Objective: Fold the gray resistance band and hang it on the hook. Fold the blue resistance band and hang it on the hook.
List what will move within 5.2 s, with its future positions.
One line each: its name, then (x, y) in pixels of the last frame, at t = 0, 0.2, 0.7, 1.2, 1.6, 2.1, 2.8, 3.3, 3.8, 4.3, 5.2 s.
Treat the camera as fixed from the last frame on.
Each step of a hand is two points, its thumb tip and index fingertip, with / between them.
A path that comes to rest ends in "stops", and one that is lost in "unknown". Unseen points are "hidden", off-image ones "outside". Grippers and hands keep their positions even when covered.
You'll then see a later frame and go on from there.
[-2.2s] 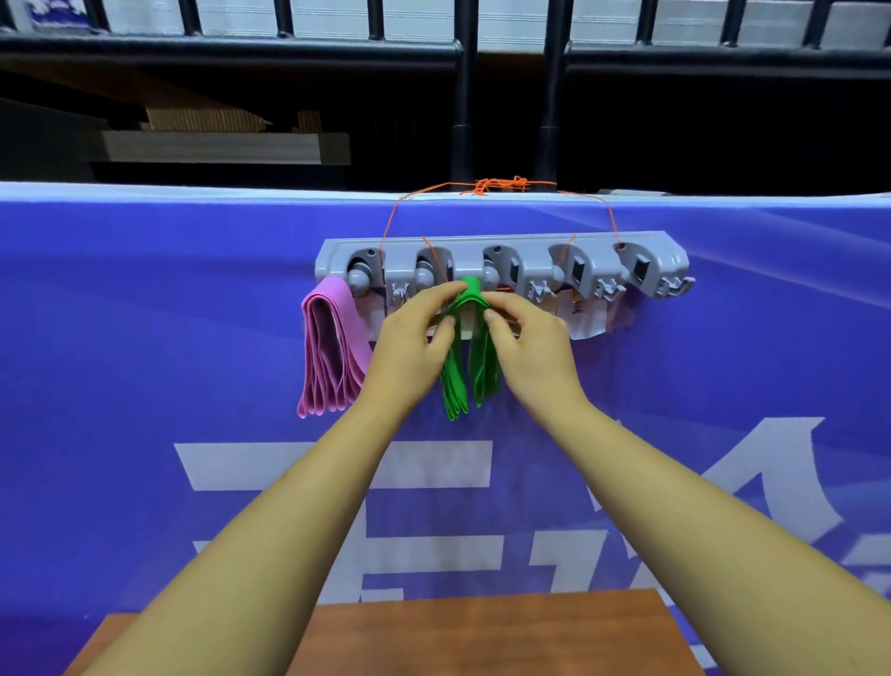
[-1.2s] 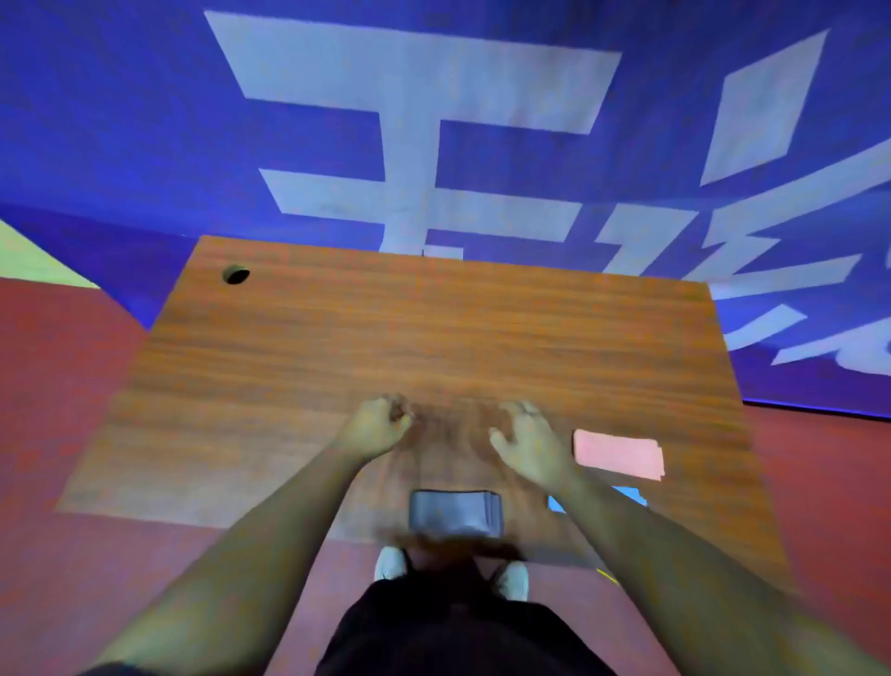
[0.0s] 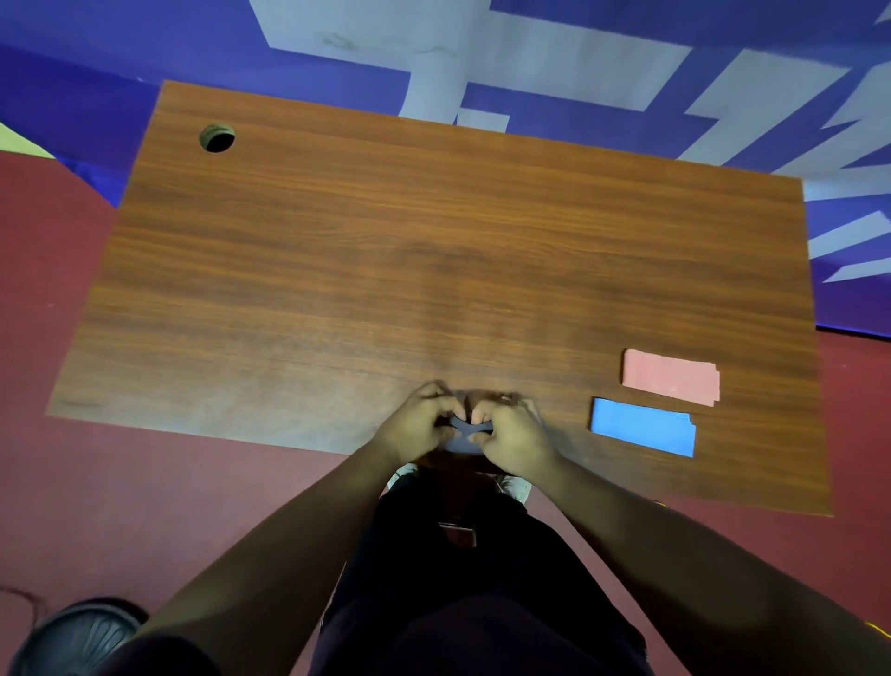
gray resistance band: (465, 435) (492, 417) (615, 211) outside hidden hidden hidden hidden hidden hidden hidden
left hand: (449, 436)/(462, 420) (472, 411)/(479, 390) (585, 258)/(597, 172) outside unknown
right hand: (475, 433)/(476, 431) (487, 412)/(492, 402) (622, 188)/(627, 187) outside unknown

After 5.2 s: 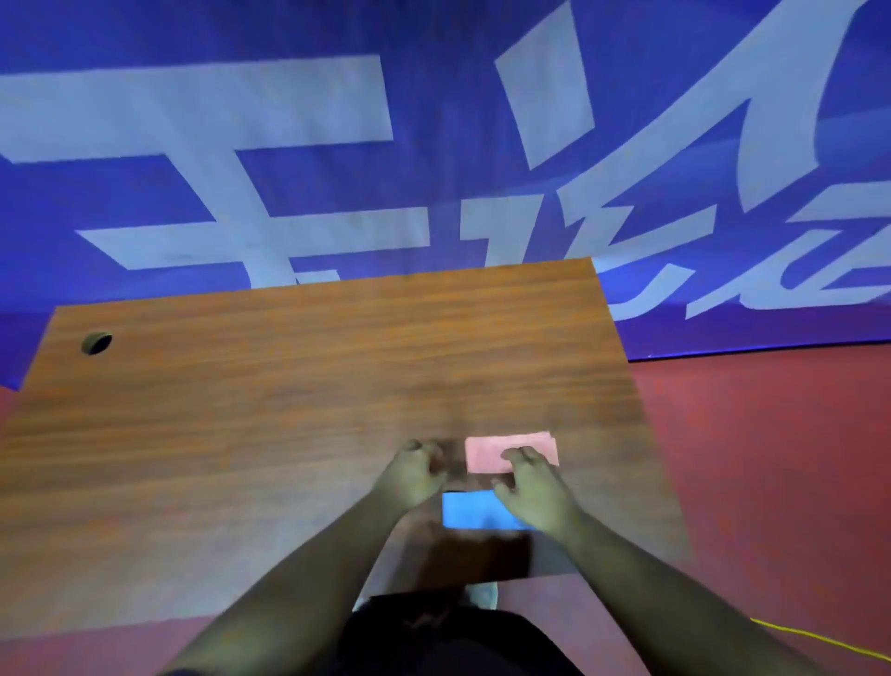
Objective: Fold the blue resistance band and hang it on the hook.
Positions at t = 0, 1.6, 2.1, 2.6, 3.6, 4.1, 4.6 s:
blue resistance band: (480, 510) (356, 260) outside outside hidden outside outside
left hand: (447, 472)/(441, 470) (358, 252)/(357, 226) outside outside unknown
right hand: (495, 480)/(504, 458) (372, 231)/(375, 233) outside outside unknown

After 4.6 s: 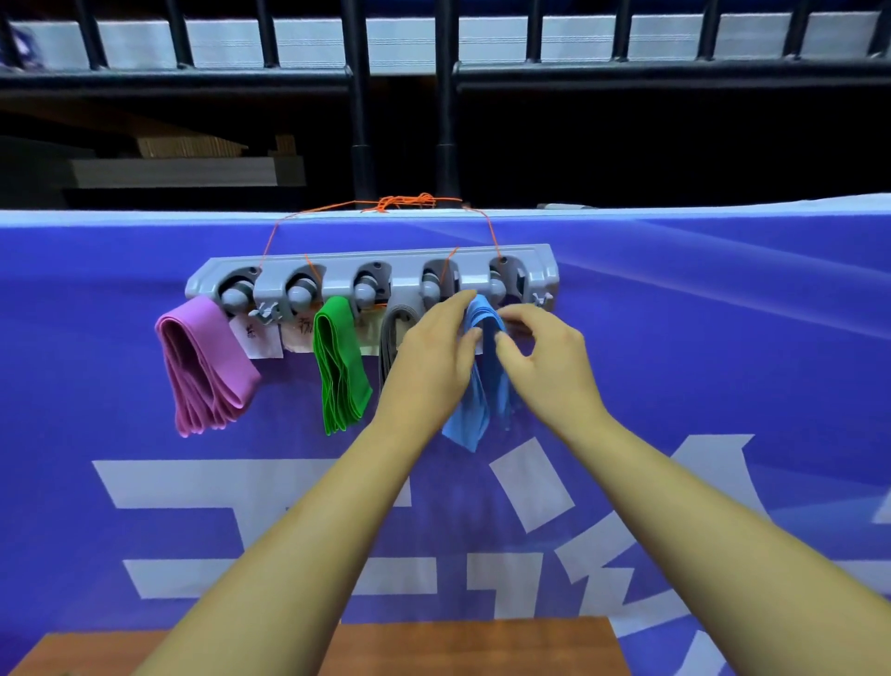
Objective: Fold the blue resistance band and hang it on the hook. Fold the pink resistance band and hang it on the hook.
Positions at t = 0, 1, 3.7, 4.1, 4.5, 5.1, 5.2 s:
pink resistance band: hidden hidden outside outside outside (68, 529) (46, 486)
left hand: (473, 328)/(475, 297) (460, 308)/(468, 286) outside outside outside/(136, 665) (132, 526)/(125, 515) (138, 477)/(140, 457)
right hand: (501, 336)/(492, 317) (491, 311)/(485, 299) outside outside (185, 675)/(181, 655) (178, 526)/(169, 509) (193, 470)/(181, 454)

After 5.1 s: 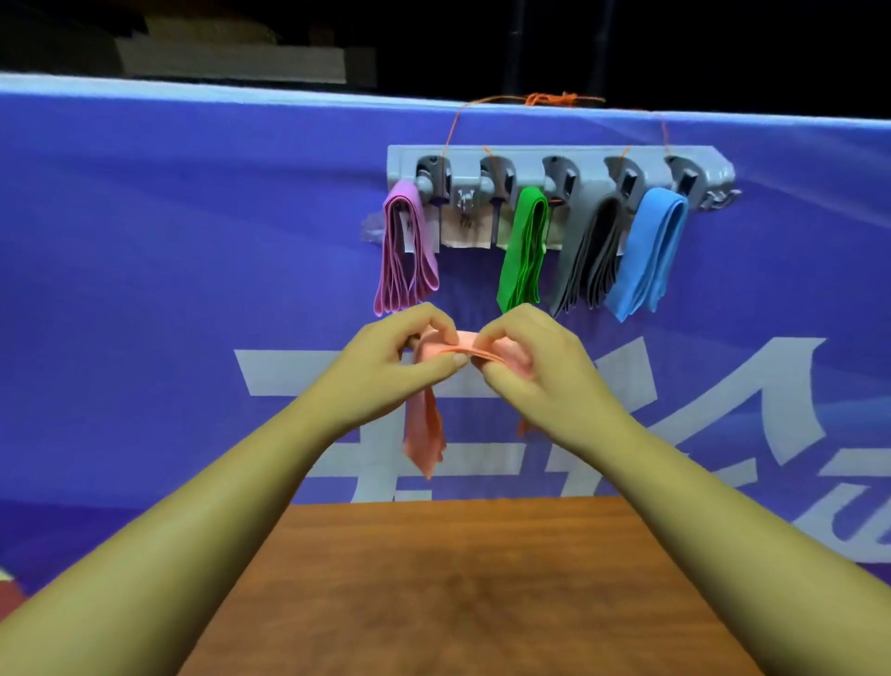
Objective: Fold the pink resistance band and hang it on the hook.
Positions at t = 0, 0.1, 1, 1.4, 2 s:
pink resistance band: (462, 346) (470, 307) (476, 194) (471, 193) (465, 240)
left hand: (464, 358)/(457, 349) (472, 318)/(470, 302) (459, 185)/(456, 196) (438, 195)/(446, 196) (458, 205)/(468, 183)
right hand: (483, 363)/(477, 349) (499, 317)/(485, 305) (493, 195)/(488, 196) (488, 196)/(478, 189) (481, 209)/(471, 201)

